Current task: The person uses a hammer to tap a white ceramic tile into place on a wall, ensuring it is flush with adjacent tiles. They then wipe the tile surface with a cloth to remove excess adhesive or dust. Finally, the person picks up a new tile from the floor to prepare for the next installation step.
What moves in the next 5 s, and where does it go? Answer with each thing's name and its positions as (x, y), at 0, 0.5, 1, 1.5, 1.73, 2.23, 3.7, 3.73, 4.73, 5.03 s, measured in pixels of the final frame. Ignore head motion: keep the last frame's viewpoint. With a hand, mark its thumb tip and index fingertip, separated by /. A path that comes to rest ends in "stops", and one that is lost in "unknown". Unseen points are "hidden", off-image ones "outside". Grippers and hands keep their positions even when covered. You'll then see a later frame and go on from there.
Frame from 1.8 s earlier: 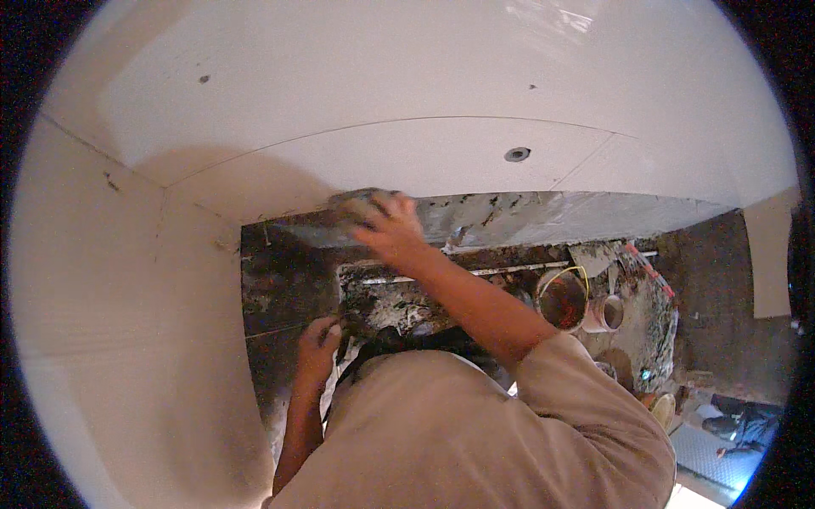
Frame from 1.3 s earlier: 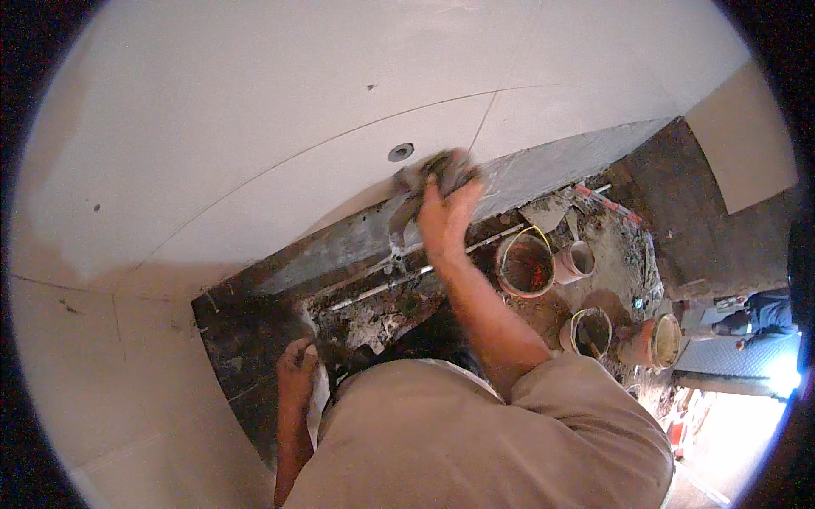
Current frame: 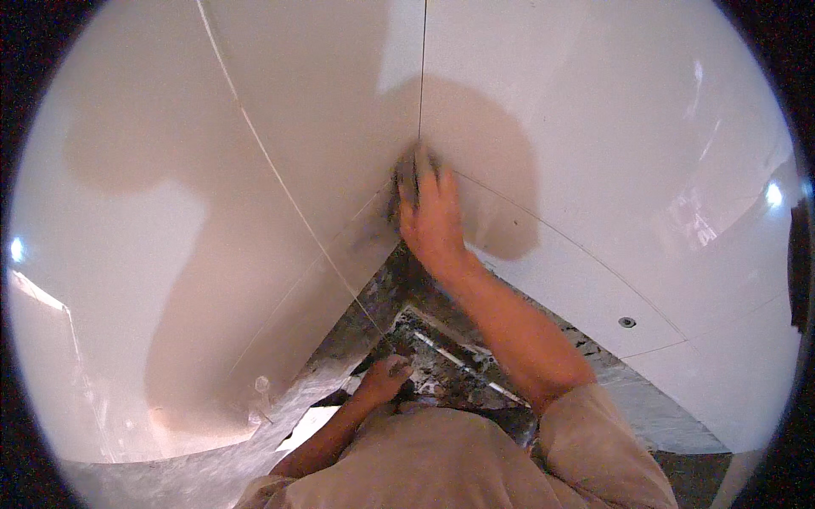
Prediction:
grey wiping cloth: (410, 178) (449, 190) (407, 230) (410, 185) (400, 218) (357, 212) (493, 261) (503, 269) (567, 315) (566, 353)
left hand: (413, 372)/(405, 363) (407, 368)/(399, 359) (369, 395)/(366, 389) (358, 388)/(355, 382) (353, 392)/(350, 385) (360, 393)/(356, 388) (386, 365)/(380, 358) (386, 363)/(381, 356) (427, 363)/(424, 356) (472, 368)/(474, 356)
right hand: (413, 191)/(419, 150) (448, 225)/(434, 204) (401, 231)/(411, 222) (400, 194)/(417, 189) (399, 215)/(415, 215) (345, 222)/(376, 195) (491, 292)/(490, 283) (497, 297)/(497, 289) (559, 341)/(553, 334) (585, 356)/(585, 342)

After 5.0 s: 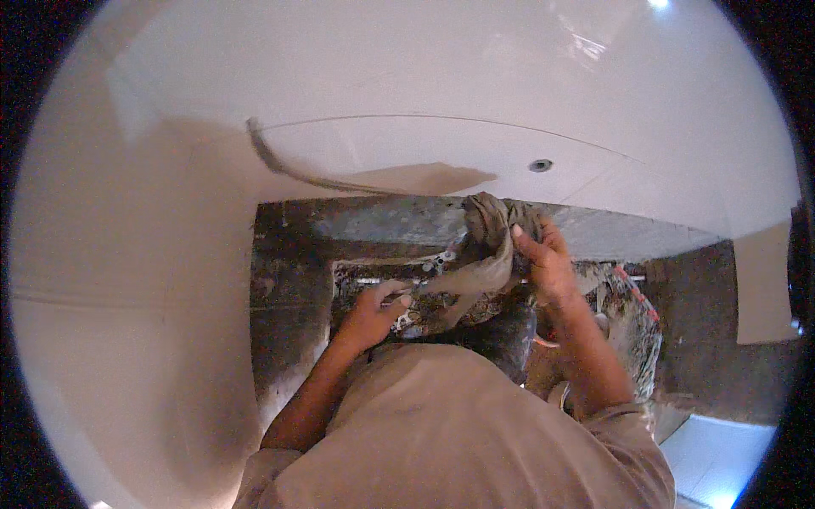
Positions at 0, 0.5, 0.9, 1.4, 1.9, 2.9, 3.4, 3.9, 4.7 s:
grey wiping cloth: (493, 235) (453, 254) (212, 105) (233, 155) (403, 187) (479, 277) (378, 248) (310, 257) (251, 282)
left hand: (407, 301)/(404, 286) (453, 298)/(450, 279) (341, 313)/(338, 300) (337, 341)/(335, 335) (331, 348)/(331, 339) (463, 265)/(462, 264) (360, 293)/(361, 285) (275, 315)/(282, 328) (302, 368)/(310, 377)
right hand: (515, 229)/(510, 211) (461, 257)/(455, 243) (243, 140)/(203, 127) (267, 160)/(244, 173) (432, 210)/(425, 204) (485, 278)/(504, 254) (388, 230)/(398, 208) (293, 252)/(297, 218) (240, 279)/(244, 250)

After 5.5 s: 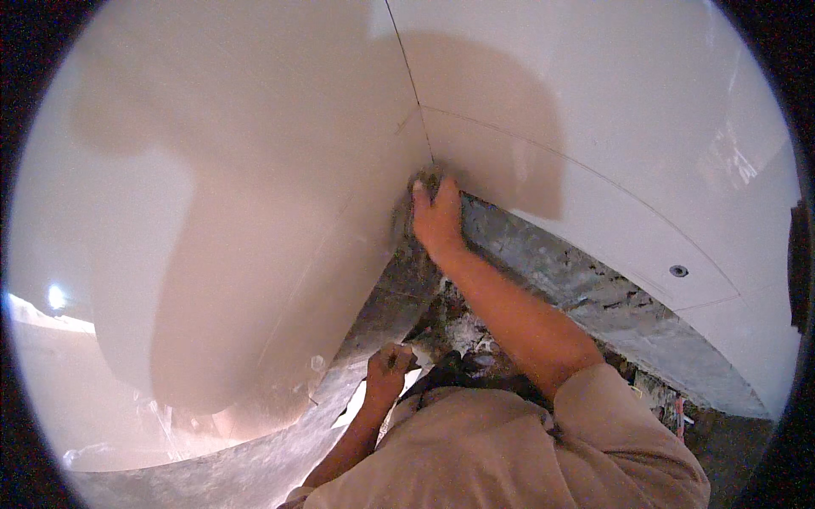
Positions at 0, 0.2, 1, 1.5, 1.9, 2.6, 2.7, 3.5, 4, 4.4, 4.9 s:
grey wiping cloth: (423, 191) (422, 207) (554, 155) (485, 172) (705, 268) (702, 307) (670, 323) (606, 427) (626, 494) outside outside
left hand: (407, 349)/(408, 358) (412, 346)/(413, 355) (420, 348)/(420, 354) (436, 322)/(432, 325) (436, 307)/(432, 316) (541, 251)/(531, 261) (534, 249)/(527, 259) (577, 340)/(579, 343) (625, 429)/(624, 425) (627, 454)/(622, 446) (615, 444)/(606, 436)
right hand: (420, 185)/(435, 177) (416, 197)/(435, 191) (544, 175)/(546, 149) (464, 199)/(454, 185) (692, 275)/(713, 249) (690, 315)/(715, 301) (659, 335)/(679, 316) (614, 427)/(615, 417) (631, 505)/(635, 488) outside outside

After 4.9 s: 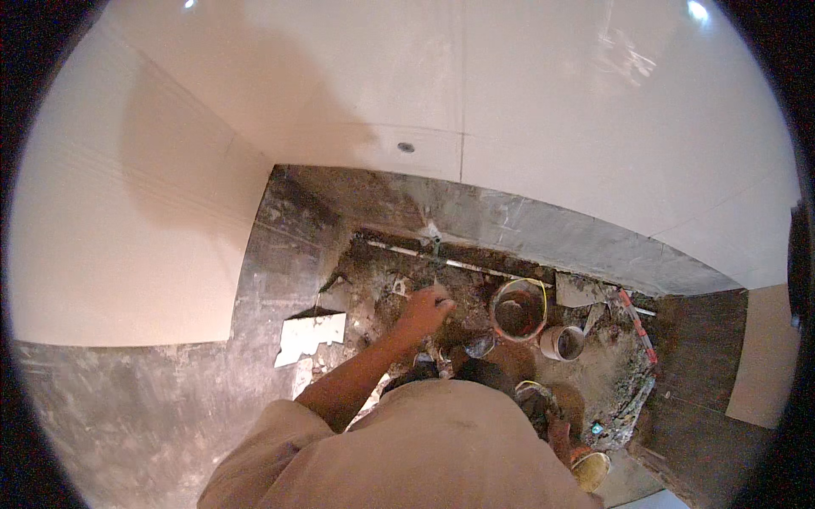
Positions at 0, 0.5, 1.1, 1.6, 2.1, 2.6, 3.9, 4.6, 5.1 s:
grey wiping cloth: (545, 410) (561, 398) (536, 426) (532, 432) (564, 349) (562, 374) (541, 416) (476, 436) (433, 405)
left hand: (452, 303)/(445, 298) (338, 405)/(336, 404) (359, 377)/(352, 370) (358, 386)/(356, 386) (372, 319)/(368, 316) (382, 331)/(376, 324) (334, 399)/(330, 395) (400, 310)/(395, 312) (445, 316)/(438, 312)
right hand: (548, 406)/(554, 403) (557, 394)/(562, 389) (526, 427)/(540, 410) (524, 436)/(536, 421) (553, 365)/(558, 356) (556, 371)/(558, 367) (537, 420)/(547, 407) (484, 425)/(482, 428) (446, 399)/(445, 408)

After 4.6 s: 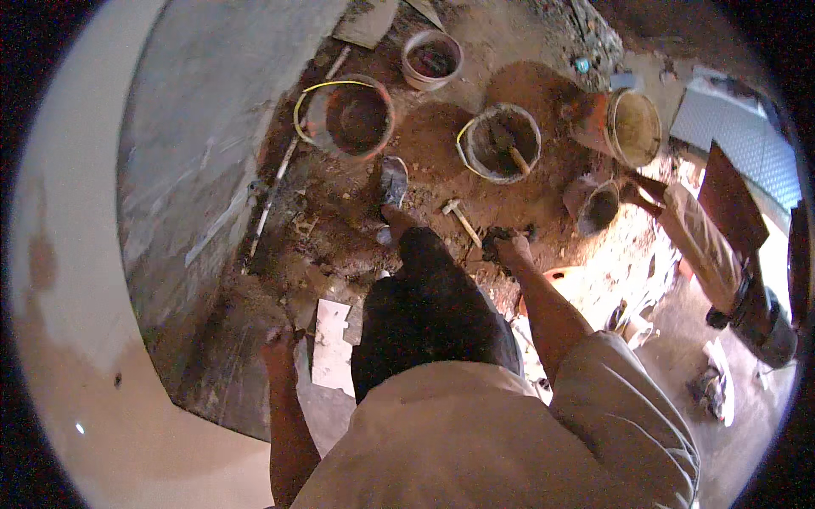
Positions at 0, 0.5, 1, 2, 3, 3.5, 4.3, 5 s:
grey wiping cloth: (503, 242) (453, 237) (428, 223) stops
pale wooden hammer: (460, 216) (460, 216) (457, 216) (238, 262) (150, 372) (138, 366) stops
left hand: (291, 330)/(295, 329) (315, 259)/(311, 261) (291, 226)/(289, 222) (176, 344)/(184, 333) (156, 406)/(158, 419) stops
right hand: (491, 240)/(495, 239) (444, 239)/(455, 241) (453, 226)/(465, 217) (253, 276)/(244, 253) (157, 368)/(141, 364) (145, 362)/(128, 359) stops

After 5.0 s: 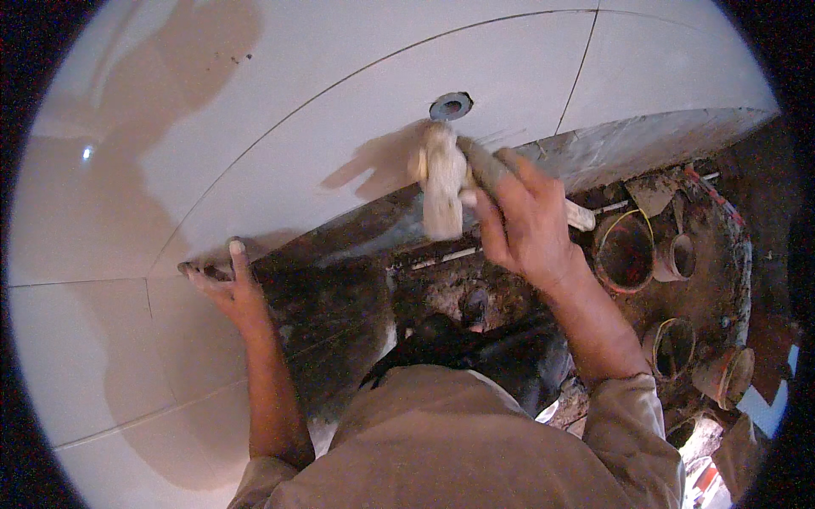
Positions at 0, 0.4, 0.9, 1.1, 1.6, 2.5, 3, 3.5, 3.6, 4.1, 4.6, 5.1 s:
pale wooden hammer: (447, 182) (453, 191) (449, 183) (448, 192) (446, 183) (444, 187) (515, 190) (588, 320) (591, 345) (518, 432) (604, 427) (658, 372)
right hand: (466, 201)/(465, 149) (472, 196)/(470, 147) (471, 197)/(470, 147) (471, 198)/(468, 149) (468, 196)/(465, 147) (468, 193)/(468, 146) (521, 213)/(527, 190) (598, 305)/(591, 302) (602, 334)/(597, 332) (534, 423)/(527, 424) (601, 420)/(603, 421) (677, 370)/(660, 350)

